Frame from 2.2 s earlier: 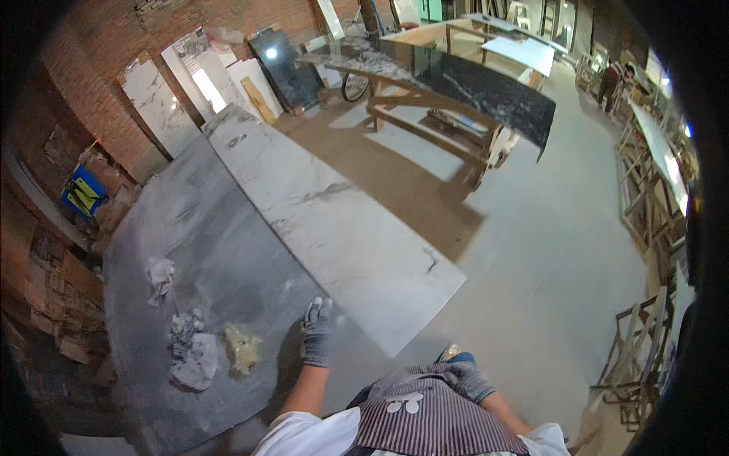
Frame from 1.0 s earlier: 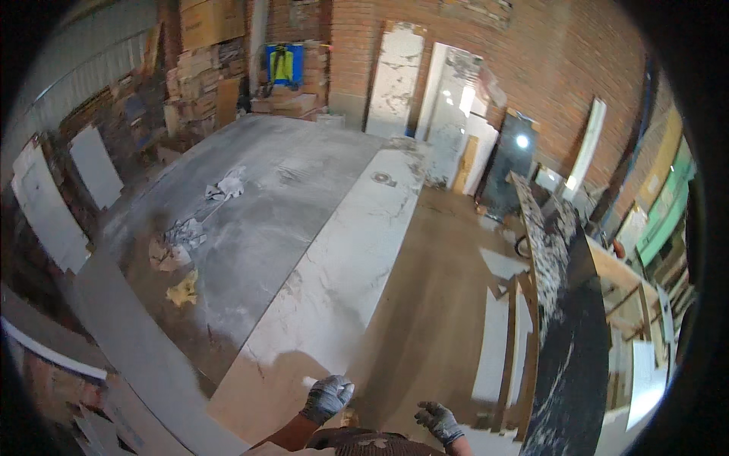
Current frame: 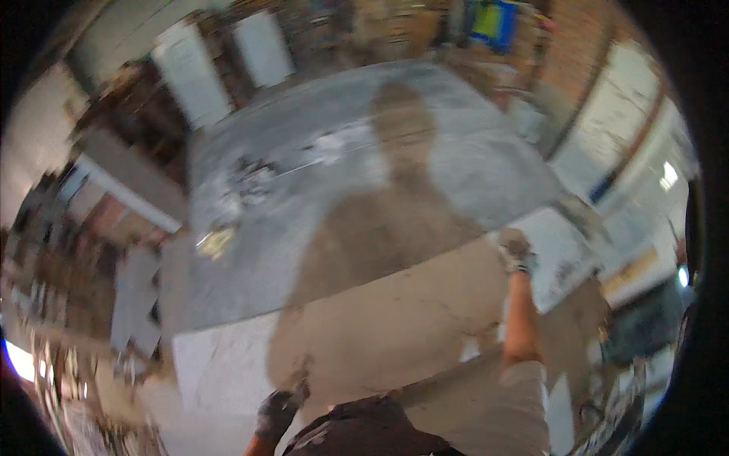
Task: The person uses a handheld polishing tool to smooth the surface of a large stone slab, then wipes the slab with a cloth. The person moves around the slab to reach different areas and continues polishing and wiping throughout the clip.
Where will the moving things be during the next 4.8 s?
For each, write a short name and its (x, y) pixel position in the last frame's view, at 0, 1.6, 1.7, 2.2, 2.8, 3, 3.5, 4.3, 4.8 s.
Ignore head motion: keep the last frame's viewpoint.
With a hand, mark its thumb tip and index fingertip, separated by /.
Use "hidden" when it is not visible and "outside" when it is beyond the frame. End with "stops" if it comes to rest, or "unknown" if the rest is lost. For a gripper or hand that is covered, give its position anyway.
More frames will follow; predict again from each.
round polishing pad: (511, 238) (142, 383) (148, 384) (150, 352) (135, 375) (144, 343) (146, 357) (158, 412) (168, 439)
left hand: (299, 399)/(295, 397) (207, 399)/(188, 380) (210, 400)/(197, 383) (203, 361)/(196, 354) (197, 386)/(191, 377) (193, 350)/(194, 353) (196, 362)/(195, 359) (200, 444)/(207, 447) (204, 448)/(214, 449)
right hand: (498, 246)/(507, 237) (224, 359)/(221, 339) (230, 361)/(225, 341) (228, 363)/(224, 342) (232, 365)/(227, 344) (229, 364)/(223, 343) (225, 363)/(220, 343) (209, 401)/(201, 382) (184, 318)/(187, 312)

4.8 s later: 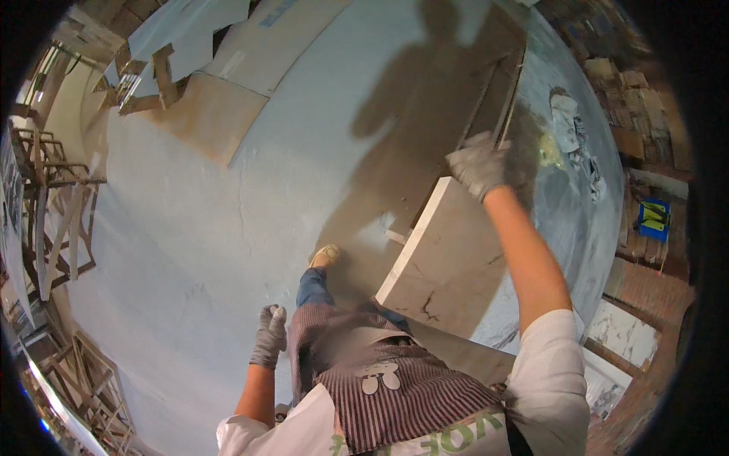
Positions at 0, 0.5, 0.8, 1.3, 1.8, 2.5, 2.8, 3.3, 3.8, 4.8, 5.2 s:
round polishing pad: (273, 311) hidden hidden hidden hidden hidden hidden hidden hidden (389, 211) (396, 248)
left hand: (277, 308)/(276, 305) (359, 361)/(367, 330) (410, 375)/(408, 354) (414, 379)/(409, 359) (412, 369)/(413, 350) (351, 362)/(371, 339) (343, 361)/(367, 339) (260, 339)/(291, 308) (299, 213)/(306, 200) (400, 187)/(429, 246) (444, 233)/(455, 270)
right hand: (458, 153)/(460, 148) (410, 216)/(414, 212) (414, 172)/(415, 162) (380, 312)/(377, 306) (386, 349)/(369, 337) (442, 234)/(439, 208) (428, 262)/(426, 234) (462, 262)/(471, 238) (467, 248)/(479, 236) (406, 212)/(391, 218) (418, 250)/(379, 258)

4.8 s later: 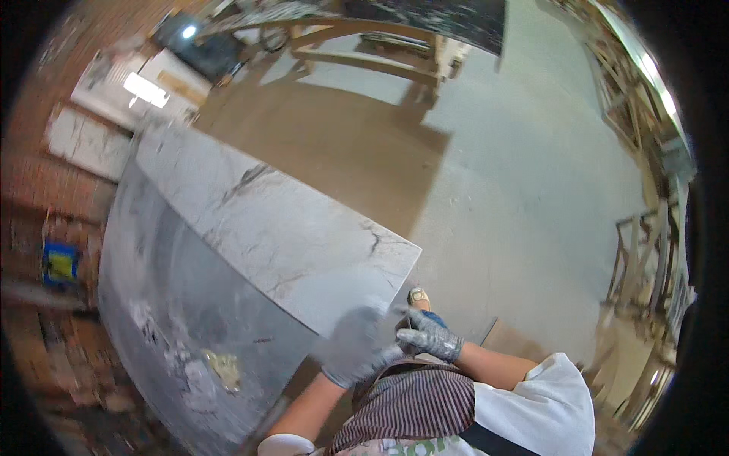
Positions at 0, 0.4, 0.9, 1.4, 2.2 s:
round polishing pad: (403, 328) (391, 289) (398, 266) (376, 295) hidden
left hand: (396, 351)/(381, 311) (337, 295)/(328, 263) (331, 295)/(324, 263) unknown
right hand: (396, 335)/(394, 315) (372, 289)/(404, 279) (386, 266)/(412, 262) (370, 286)/(397, 279) (444, 319)/(444, 322)

